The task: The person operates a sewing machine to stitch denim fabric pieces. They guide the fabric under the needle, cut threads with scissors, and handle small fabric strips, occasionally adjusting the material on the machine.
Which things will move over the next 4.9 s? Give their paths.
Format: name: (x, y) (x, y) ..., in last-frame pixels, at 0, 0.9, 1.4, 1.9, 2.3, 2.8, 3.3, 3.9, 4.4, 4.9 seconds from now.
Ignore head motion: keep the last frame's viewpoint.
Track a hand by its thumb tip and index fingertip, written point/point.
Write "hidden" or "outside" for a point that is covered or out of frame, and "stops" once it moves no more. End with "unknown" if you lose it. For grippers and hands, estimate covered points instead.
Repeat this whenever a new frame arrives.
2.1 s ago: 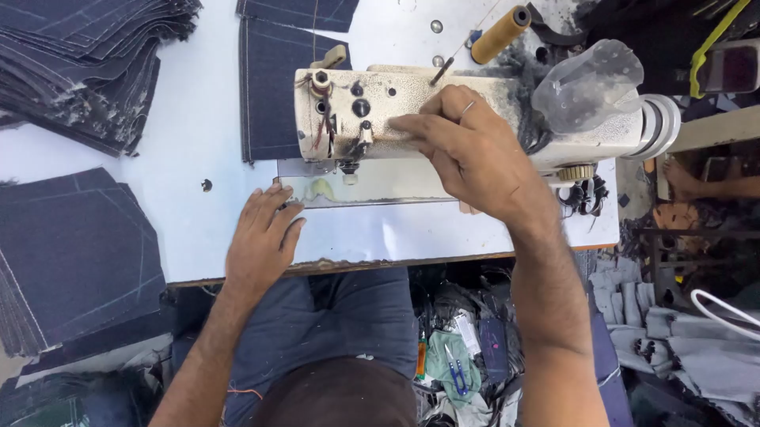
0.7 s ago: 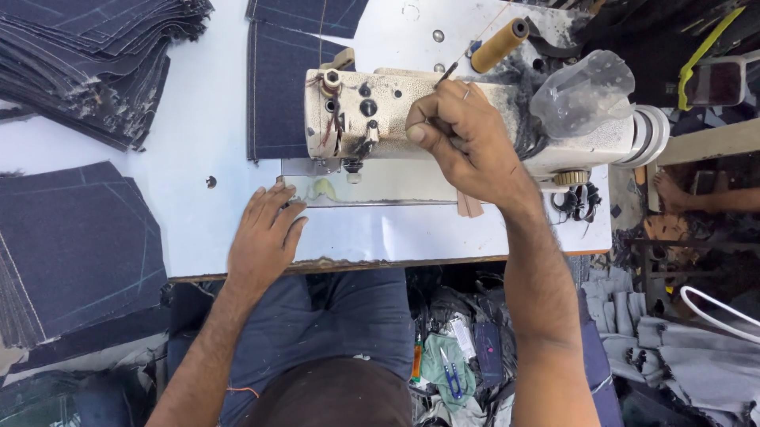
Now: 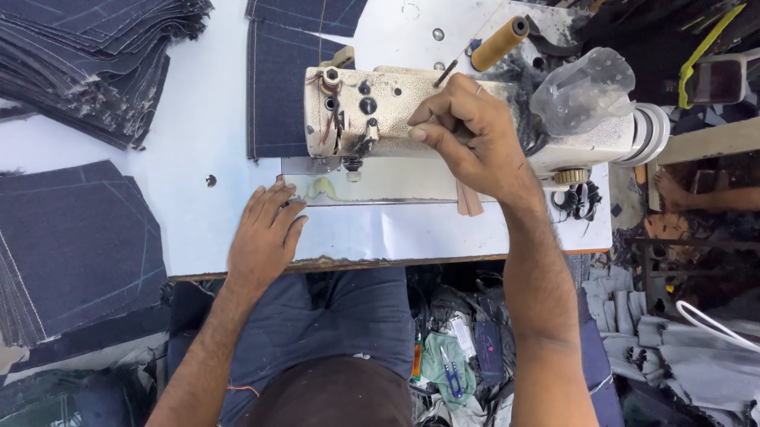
golden sewing thread: (405, 129) (415, 136) (417, 143) (415, 144) (419, 147) (410, 145) (404, 112) stops
sewing machine handwheel: (648, 134) (648, 134) (648, 134) (648, 134) (648, 134) (648, 134) (648, 134) (648, 134) (663, 119) (678, 103)
left hand: (303, 221)/(300, 205) (387, 147)/(399, 126) (397, 150)/(397, 137) (393, 150)/(390, 127) (395, 156)/(395, 141) (384, 150)/(378, 131) (291, 216)/(283, 206) (285, 224)/(284, 212) (283, 219)/(280, 212) (296, 201)/(288, 186)
right hand: (414, 134)/(420, 122) (416, 140)/(422, 130) (414, 143)/(422, 135) (417, 144)/(424, 135) (416, 148)/(424, 137) (417, 144)/(424, 132) (426, 128)/(428, 108) (712, 98)/(718, 98) (679, 135)/(668, 119) (687, 88)/(680, 110)

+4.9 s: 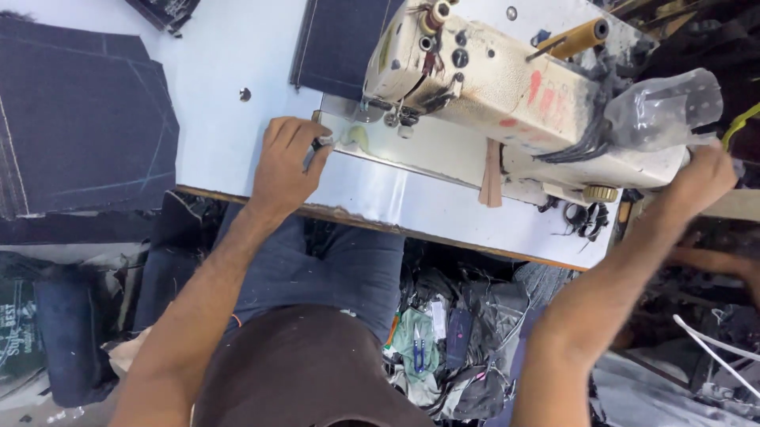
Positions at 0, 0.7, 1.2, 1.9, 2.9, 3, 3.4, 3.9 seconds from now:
golden sewing thread: (494, 72) (494, 72) hidden hidden (409, 126) (405, 123) (401, 122) (402, 146)
sewing machine handwheel: (701, 157) (680, 177) (668, 169) stops
left hand: (326, 150)/(324, 132) (358, 123)/(348, 101) (353, 120)/(348, 110) (327, 129)/(328, 128) (346, 109)/(345, 97) (346, 109)/(345, 97) (352, 112)/(350, 100) (347, 118)/(351, 101)
right hand: (703, 147)/(689, 166) (679, 206)/(691, 194) (542, 259)/(552, 253) (425, 336)/(431, 331) (342, 156)/(387, 119) (341, 152)/(387, 120) (350, 144)/(382, 116) (315, 185)/(349, 143)

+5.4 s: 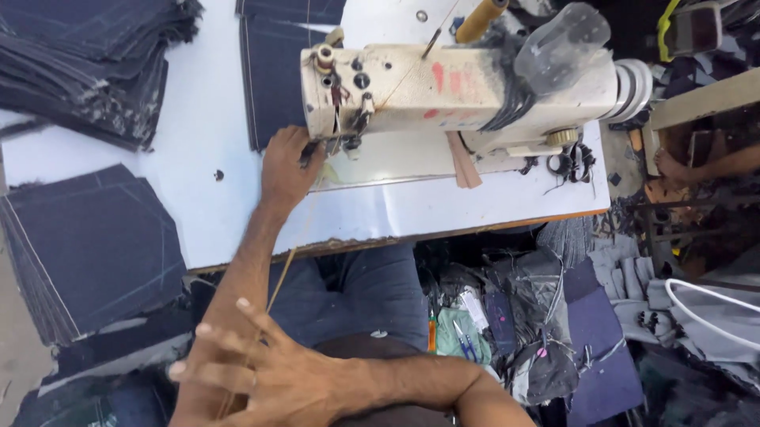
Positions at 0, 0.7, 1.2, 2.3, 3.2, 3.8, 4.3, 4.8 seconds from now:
golden sewing thread: (285, 270) (344, 238) (364, 180) (271, 268) (261, 262) (272, 252) (270, 275) (264, 278)
left hand: (320, 148)/(314, 141) (304, 133)/(296, 132) (286, 231)/(278, 203) (273, 324)/(269, 322) (239, 311)/(244, 299) (261, 303)/(265, 294) (259, 314)/(258, 309) (260, 317)/(259, 315)
right hand: outside (329, 328)/(313, 311) (369, 244)/(365, 223) (347, 187)/(345, 169) (352, 182)/(353, 170) (469, 300)/(480, 289) (458, 338)/(476, 326) (465, 338)/(469, 327)

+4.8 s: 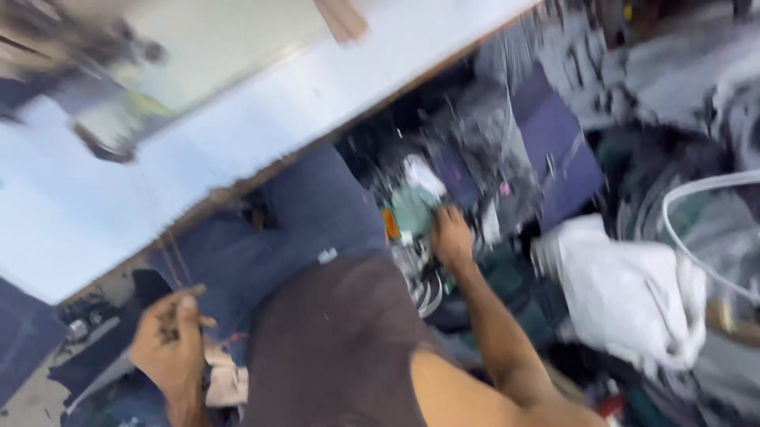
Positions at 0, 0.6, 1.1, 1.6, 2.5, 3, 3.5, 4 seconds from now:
blue thread snips: hidden (215, 103) (115, 62) (136, 51) (77, 260) (74, 264) (75, 254) (216, 170)
golden sewing thread: (171, 256) (167, 233) (165, 233) (161, 241) (105, 263) (102, 271) (102, 221) (215, 128)
left hand: (187, 300)/(187, 296) (179, 299)/(183, 286) (179, 301)/(185, 288) (178, 301)/(182, 287) (116, 320)/(118, 309) (109, 313)/(106, 303) (118, 313)/(114, 305) outside
right hand: (435, 223)/(437, 211) (242, 104)/(242, 66) (139, 64)/(160, 39) (154, 57)/(212, 73) (143, 224)/(156, 209) (108, 233)/(131, 225) (108, 230)/(132, 219) (235, 144)/(243, 120)

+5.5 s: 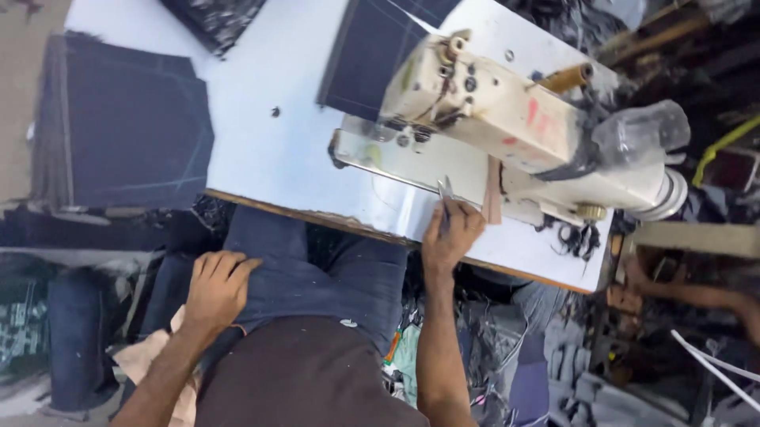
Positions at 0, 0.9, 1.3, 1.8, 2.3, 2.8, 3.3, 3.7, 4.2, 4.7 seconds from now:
golden sewing thread: hidden hidden hidden hidden hidden (388, 179) (399, 184) (406, 199) (390, 208) (391, 196)
left hand: (246, 273)/(257, 261) (339, 229)/(362, 204) (386, 208)/(404, 204) (397, 206)/(399, 199) (392, 207)/(392, 202) (379, 178)/(382, 170) (388, 181)/(391, 171) (395, 199)/(401, 193) (380, 212)/(382, 207) (369, 205)/(372, 201)
right hand: (440, 207)/(448, 200) (384, 206)/(387, 197) (407, 211)/(409, 208) (418, 200)/(416, 198) (423, 199)/(423, 197) (399, 212)/(399, 210) (399, 211)/(403, 201) (407, 204)/(404, 206) (395, 211)/(390, 215) (394, 196)/(413, 174)

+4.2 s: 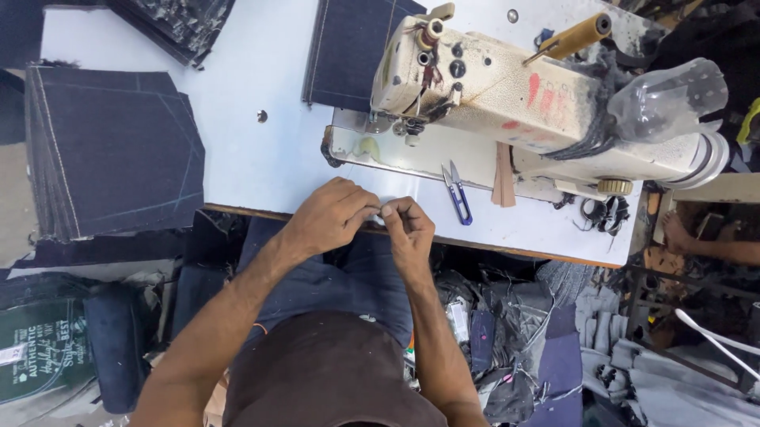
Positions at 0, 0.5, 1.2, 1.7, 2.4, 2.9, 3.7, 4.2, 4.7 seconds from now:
golden sewing thread: (381, 206) (379, 195) (379, 174) (380, 186) (367, 131) (380, 147) (387, 111) (401, 174) (411, 214)
left hand: (370, 214)/(372, 208) (358, 207)/(361, 202) (362, 207)/(363, 200) (349, 235)/(351, 230) (384, 211)/(386, 201) (366, 161)/(365, 146) (371, 169)/(361, 161) unknown
right hand: (388, 208)/(384, 212) (381, 196)/(397, 168) (380, 178)/(382, 167) (388, 177)/(420, 136) (391, 198)/(401, 176) (390, 187)/(398, 169) (387, 194)/(396, 180) (393, 196)/(401, 183) (396, 190)/(405, 179)

